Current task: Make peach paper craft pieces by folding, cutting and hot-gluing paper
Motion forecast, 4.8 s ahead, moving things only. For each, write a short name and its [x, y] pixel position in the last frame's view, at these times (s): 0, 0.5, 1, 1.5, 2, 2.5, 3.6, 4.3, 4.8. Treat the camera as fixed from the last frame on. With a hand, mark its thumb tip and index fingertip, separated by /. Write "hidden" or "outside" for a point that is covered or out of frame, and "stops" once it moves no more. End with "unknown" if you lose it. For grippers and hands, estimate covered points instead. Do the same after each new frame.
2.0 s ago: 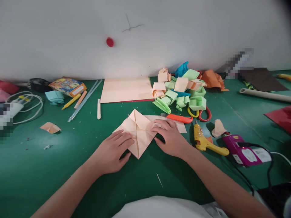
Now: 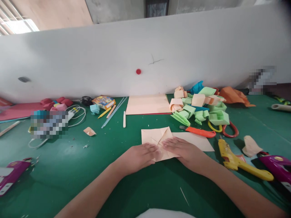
peach origami paper: [158, 144] [158, 140] [157, 140] [156, 139] [157, 138] [157, 137] [160, 135] [158, 139] [159, 142]
left hand: [154, 163]/[161, 154] [148, 150]/[155, 148] [145, 142]/[148, 142] [152, 147]/[152, 144] [161, 163]/[162, 146] [160, 163]/[163, 144] [159, 165]/[163, 145] [154, 139]/[162, 126] [152, 139]/[156, 129]
right hand: [175, 154]/[161, 148] [172, 151]/[165, 150] [170, 142]/[166, 139] [171, 145]/[164, 143] [171, 145]/[165, 141] [172, 145]/[166, 141] [163, 172]/[161, 146] [168, 139]/[167, 136] [169, 138]/[164, 137]

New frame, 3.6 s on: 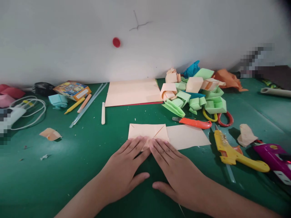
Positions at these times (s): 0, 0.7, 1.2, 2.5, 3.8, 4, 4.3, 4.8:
peach origami paper: [148, 134] [146, 139] [148, 142] [149, 144] [155, 145] [152, 148] [148, 149] [146, 152]
pale peach paper strip: [186, 136] [186, 136] [186, 136] [186, 136] [196, 137] [192, 138] stops
left hand: [148, 174]/[153, 147] [141, 138]/[151, 122] [139, 138]/[144, 125] [138, 148]/[149, 140] [138, 148]/[145, 144] [136, 152]/[143, 150] [125, 156]/[131, 159] [137, 154]/[141, 155]
right hand: [154, 183]/[150, 149] [159, 138]/[157, 134] [159, 137]/[154, 136] [157, 169]/[149, 147] [173, 141]/[168, 133] [172, 141]/[167, 131] [173, 143]/[165, 132] [160, 149]/[155, 140]

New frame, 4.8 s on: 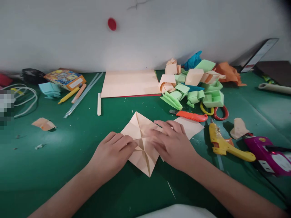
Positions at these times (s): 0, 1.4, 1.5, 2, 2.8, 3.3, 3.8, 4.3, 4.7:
peach origami paper: [141, 143] [144, 145] [144, 142] [141, 139] [143, 133] [140, 132] [141, 130] [141, 128] [141, 126]
left hand: [132, 144]/[136, 145] [124, 163]/[140, 156] [133, 173]/[146, 169] [135, 160]/[144, 148] [126, 151]/[135, 147] [124, 142]/[130, 133] [133, 154]/[139, 140] [140, 163]/[140, 136] [141, 162]/[142, 136]
right hand: [155, 140]/[150, 132] [169, 133]/[160, 133] [169, 135]/[160, 133] [157, 165]/[150, 148] [160, 143]/[157, 146] [158, 132]/[154, 131] [157, 128]/[154, 127] [154, 137]/[151, 132] [148, 152]/[144, 132]

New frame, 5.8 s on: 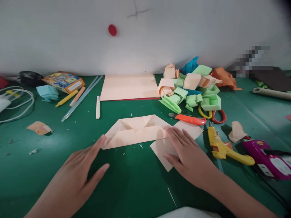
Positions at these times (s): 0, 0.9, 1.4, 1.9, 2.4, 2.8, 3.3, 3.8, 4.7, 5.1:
peach origami paper: [138, 131] [137, 137] [142, 158] [141, 171] [141, 164] [144, 167] [163, 159] [164, 145] [166, 158] [164, 161]
left hand: [104, 165]/[103, 138] [128, 128]/[126, 127] [120, 162]/[140, 157] [105, 190]/[126, 171] [93, 183]/[107, 162] [113, 149]/[115, 148] [146, 121]/[146, 119] [151, 113]/[146, 111] [157, 130]/[159, 130] [153, 131]/[146, 133]
right hand: [167, 151]/[165, 129] [150, 127]/[146, 124] [164, 146]/[148, 150] [191, 155]/[160, 151] [191, 147]/[172, 135] [158, 151]/[151, 138] [165, 133]/[176, 140] [172, 125]/[169, 122] [169, 134]/[160, 133] [164, 134]/[160, 136]

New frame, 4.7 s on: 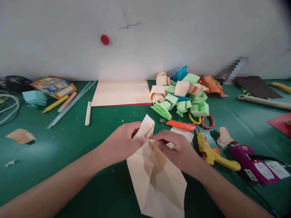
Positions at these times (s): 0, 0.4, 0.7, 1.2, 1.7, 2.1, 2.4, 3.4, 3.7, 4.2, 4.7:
peach origami paper: [154, 168] [152, 171] [154, 174] [151, 175] [152, 180] [152, 181] [148, 179] [154, 173] [154, 174] [158, 177] [158, 182]
left hand: [146, 138]/[148, 139] [142, 139]/[135, 141] [145, 141]/[141, 145] [143, 140]/[139, 145] [149, 143]/[150, 145] [142, 147]/[147, 145] [142, 142]/[142, 147] [141, 139]/[138, 133] [138, 145]/[131, 147] [144, 147]/[147, 149] [147, 151]/[148, 154]
right hand: [158, 142]/[149, 141] [153, 143]/[149, 145] [153, 143]/[151, 142] [154, 144]/[156, 145] [153, 147]/[153, 145] [153, 148]/[163, 152] [156, 146]/[157, 150] [157, 141]/[159, 143] [157, 141]/[159, 143] [158, 141]/[159, 141] [159, 150]/[162, 150]

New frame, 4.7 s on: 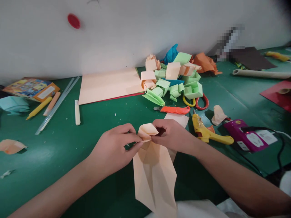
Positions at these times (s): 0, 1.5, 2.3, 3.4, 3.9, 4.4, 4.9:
peach origami paper: [154, 168] [152, 173] [150, 170] [145, 168] [146, 173] [145, 173] [143, 172]
left hand: [141, 141]/[143, 144] [139, 141]/[137, 145] [140, 138]/[135, 143] [141, 135]/[143, 135] [139, 136]/[141, 139] [134, 138]/[138, 142] [133, 141]/[142, 145]
right hand: [153, 138]/[156, 138] [152, 139]/[154, 145] [152, 137]/[155, 141] [149, 136]/[148, 136] [153, 137]/[149, 140] [156, 137]/[149, 139] [157, 136]/[147, 142]

